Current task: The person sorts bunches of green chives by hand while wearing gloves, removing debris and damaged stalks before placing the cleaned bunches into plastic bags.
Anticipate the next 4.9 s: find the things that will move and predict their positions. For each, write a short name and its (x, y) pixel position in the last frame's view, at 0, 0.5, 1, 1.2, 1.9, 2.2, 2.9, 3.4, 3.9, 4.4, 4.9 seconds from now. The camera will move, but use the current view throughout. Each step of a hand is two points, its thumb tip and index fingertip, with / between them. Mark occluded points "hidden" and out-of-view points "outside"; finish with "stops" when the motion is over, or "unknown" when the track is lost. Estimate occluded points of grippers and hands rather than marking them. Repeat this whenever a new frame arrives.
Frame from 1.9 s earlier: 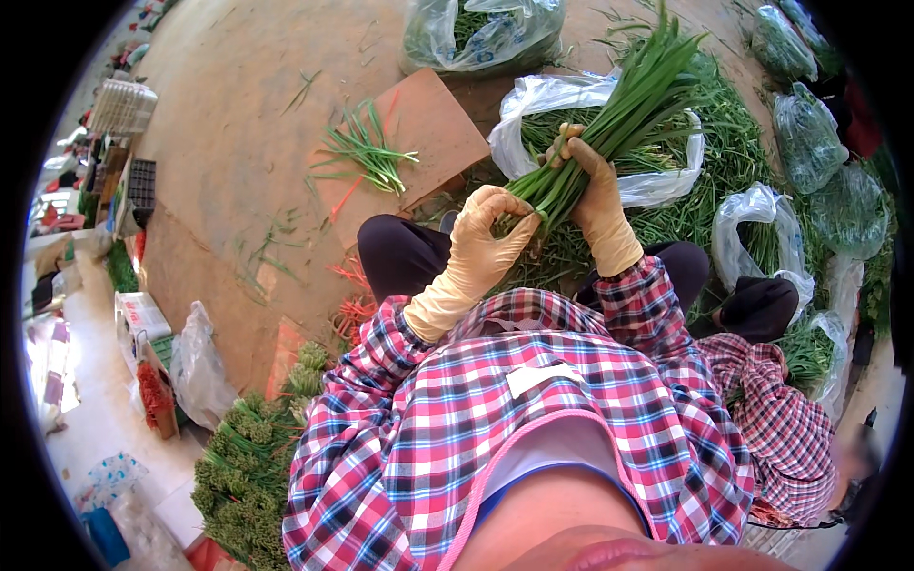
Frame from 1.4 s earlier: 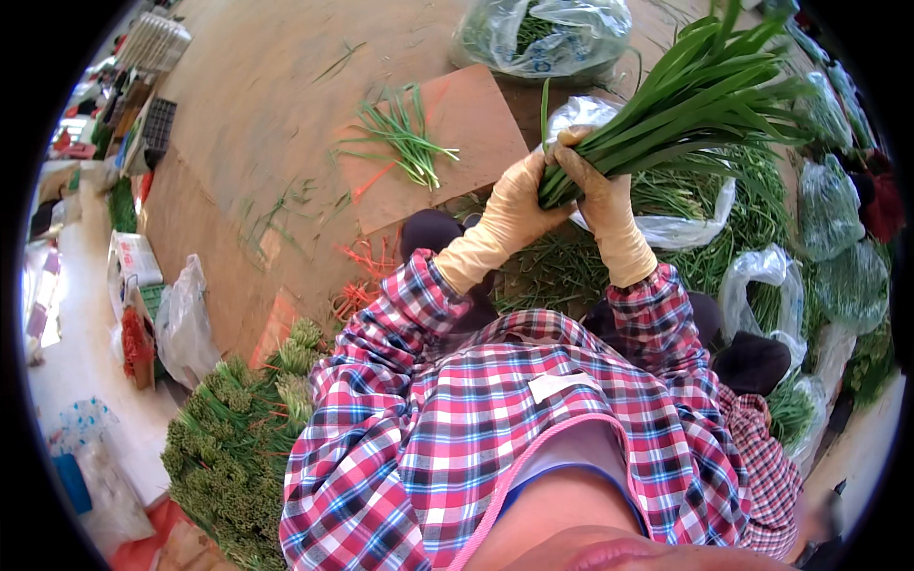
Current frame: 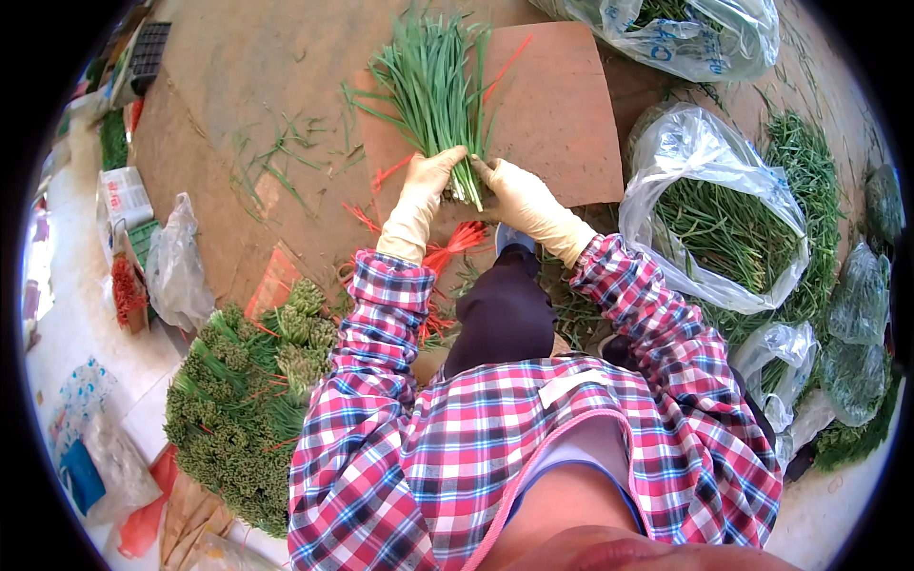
bunch of green chives: (436, 111) (423, 116) (428, 116) (433, 112) (563, 147) stops
left hand: (462, 146)/(460, 151) (449, 145)/(437, 157) (472, 153)/(406, 152) (482, 153)/(420, 148) (524, 184)/(516, 125) (585, 214)/(605, 197) (630, 201)/(638, 194) (615, 244)/(648, 203) (597, 170)/(601, 155) (615, 249)/(651, 202) (615, 225)/(632, 197)
right hand: (483, 204)/(477, 161) (491, 208)/(487, 182) (487, 200)/(482, 166) (481, 202)/(460, 173) (662, 289)/(655, 282) (645, 286)/(649, 296) (658, 268)/(666, 255) (651, 261)/(659, 247) (655, 260)/(663, 247) (642, 275)/(664, 256) (650, 285)/(663, 268)

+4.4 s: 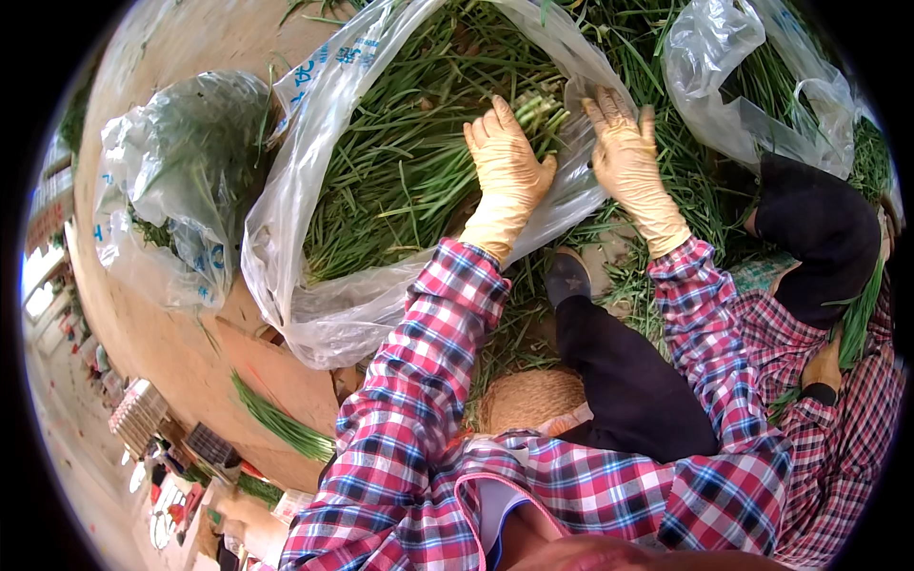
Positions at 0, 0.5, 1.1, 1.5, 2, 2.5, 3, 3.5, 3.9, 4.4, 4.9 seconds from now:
bunch of green chives: (493, 150) (510, 135) (489, 162) (499, 167) (512, 169) (525, 176) (501, 189) (423, 197) (421, 224) (390, 292) (318, 236)
left hand: (554, 161)/(502, 99) (513, 161)/(494, 115) (538, 186)/(504, 113) (538, 197)/(495, 127) (512, 210)/(464, 137) (538, 230)/(475, 138) (508, 217)/(458, 127) (474, 225)/(422, 146) (440, 238)/(422, 200) (376, 360)/(440, 305) (440, 275)/(435, 247)
right hand: (606, 138)/(590, 97) (620, 138)/(604, 109) (543, 137)/(539, 96) (581, 130)/(575, 102) (629, 155)/(623, 135) (597, 125)/(534, 121) (602, 131)/(512, 143) (488, 256)/(519, 96) (418, 258)/(384, 217) (474, 406)/(466, 402) (511, 259)/(463, 214)

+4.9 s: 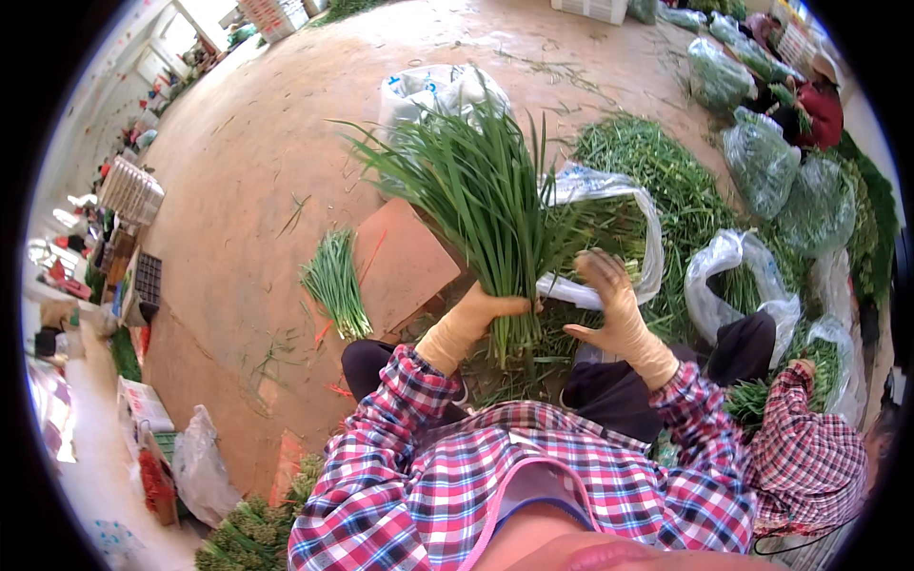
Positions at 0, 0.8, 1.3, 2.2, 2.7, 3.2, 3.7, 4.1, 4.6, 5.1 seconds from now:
bunch of green chives: (488, 221) (509, 359) (543, 312) (458, 343) (426, 354) (420, 348) (434, 345) (440, 348) (438, 347) (402, 368)
left hand: (526, 305)/(533, 292) (516, 391)/(520, 380) (538, 361)/(519, 332) (429, 421)/(439, 409) (403, 433)/(413, 429) (398, 421)/(408, 423) (405, 423)/(419, 426) (406, 426)/(423, 426) (412, 429)/(424, 429) (403, 443)/(403, 430)
right hand: (566, 335)/(574, 274) (506, 376)/(504, 359) (519, 344)/(513, 330) (558, 257)/(523, 245) (660, 221)/(646, 220) (607, 264)/(602, 255) (510, 344)/(510, 330) (593, 265)/(591, 254) (536, 315)/(532, 300) (575, 322)/(562, 320)

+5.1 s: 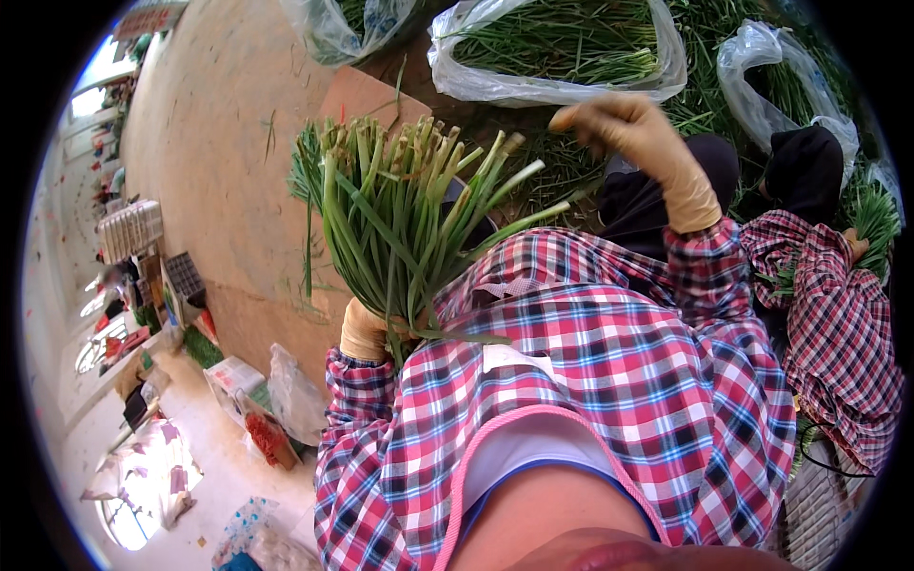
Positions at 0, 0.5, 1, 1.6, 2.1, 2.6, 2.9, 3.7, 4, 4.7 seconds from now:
bunch of green chives: (400, 236) (413, 229) (418, 215) (452, 212) (446, 220) (457, 218) (429, 192) (418, 184) stops
left hand: (427, 315)/(423, 300) (420, 327)/(427, 304) (432, 308)/(434, 270) (446, 291)/(444, 254) (411, 263)/(413, 215) (417, 260)/(414, 206) (390, 246)/(376, 195) (388, 235)/(360, 184) (382, 232)/(347, 185) (381, 228)/(341, 181)
right hand: (571, 132)/(554, 133) (629, 81)/(623, 59) (606, 107)/(599, 88) (529, 137)/(530, 111) (569, 110)/(568, 86) (572, 90)/(556, 122) (537, 155)/(543, 151) (629, 126)/(603, 140) (568, 106)/(558, 100) (489, 182)/(486, 167)

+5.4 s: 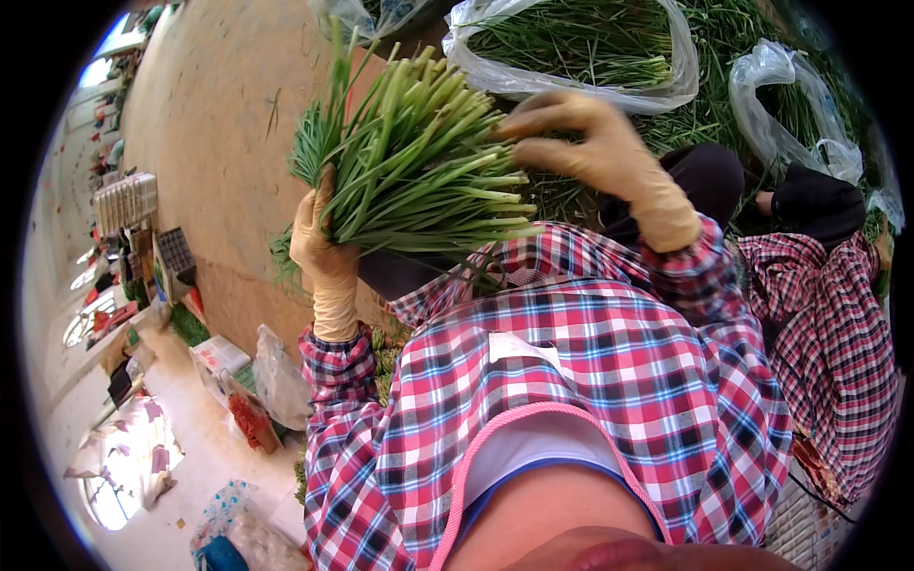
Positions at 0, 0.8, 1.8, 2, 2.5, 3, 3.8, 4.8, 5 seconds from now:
bunch of green chives: (407, 171) (411, 178) (422, 190) (417, 186) (420, 177) (399, 149) (366, 187) (392, 203) (417, 187)
left hand: (351, 203)/(329, 167) (349, 211)/(344, 172) (362, 204)/(384, 174) (362, 197)/(388, 166) (362, 185)/(384, 143) (347, 178)/(337, 128) (318, 212)/(317, 195) (352, 207)/(311, 169) (347, 185)/(330, 148)
right hand: (527, 149)/(516, 126) (494, 180)/(493, 172) (575, 132)/(573, 126) (619, 114)/(620, 105) (585, 86)/(560, 90) (501, 219)/(488, 211) (564, 113)/(539, 120) (552, 112)/(538, 85) (496, 168)/(470, 122)

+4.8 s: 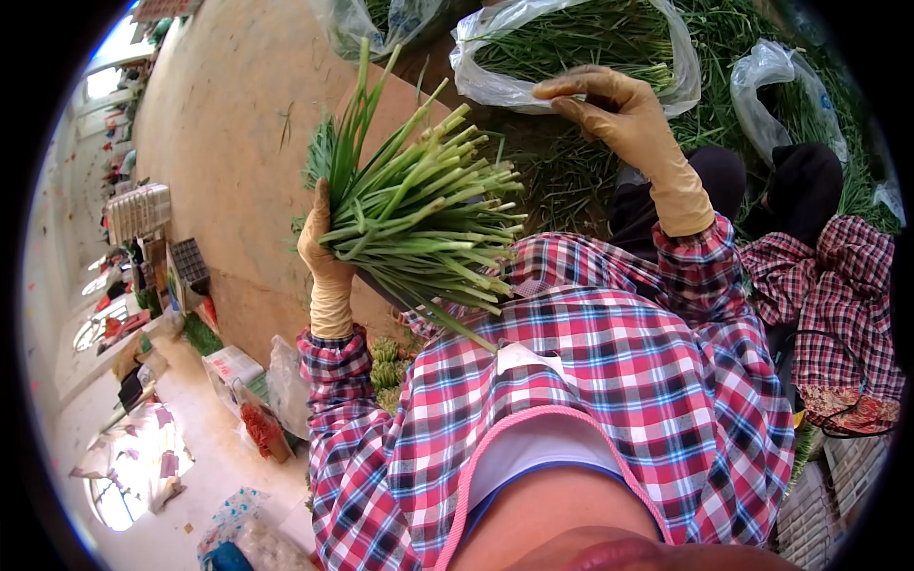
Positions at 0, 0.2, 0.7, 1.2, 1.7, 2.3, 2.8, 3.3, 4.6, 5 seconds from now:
bunch of green chives: (397, 211) (419, 194) (354, 172) (333, 140) (470, 104) (407, 132) (399, 146) (414, 149) (416, 127) (417, 126)
left hand: (358, 215)/(318, 177) (351, 192)/(333, 155) (296, 170)/(329, 125) (305, 116)/(332, 85) (427, 18)/outside (319, 101)/(333, 76) (313, 127)/(315, 106) (312, 129)/(322, 119) (321, 131)/(328, 128) (326, 131)/(334, 127)
right hand: (549, 117)/(534, 90) (495, 173)/(469, 129) (630, 143)/(623, 133) (522, 92)/(506, 75) (435, 101)/(410, 78) (506, 58)/(486, 65) (522, 113)/(517, 101) (555, 97)/(543, 105) (559, 88)/(547, 83) (610, 62)/(607, 45)

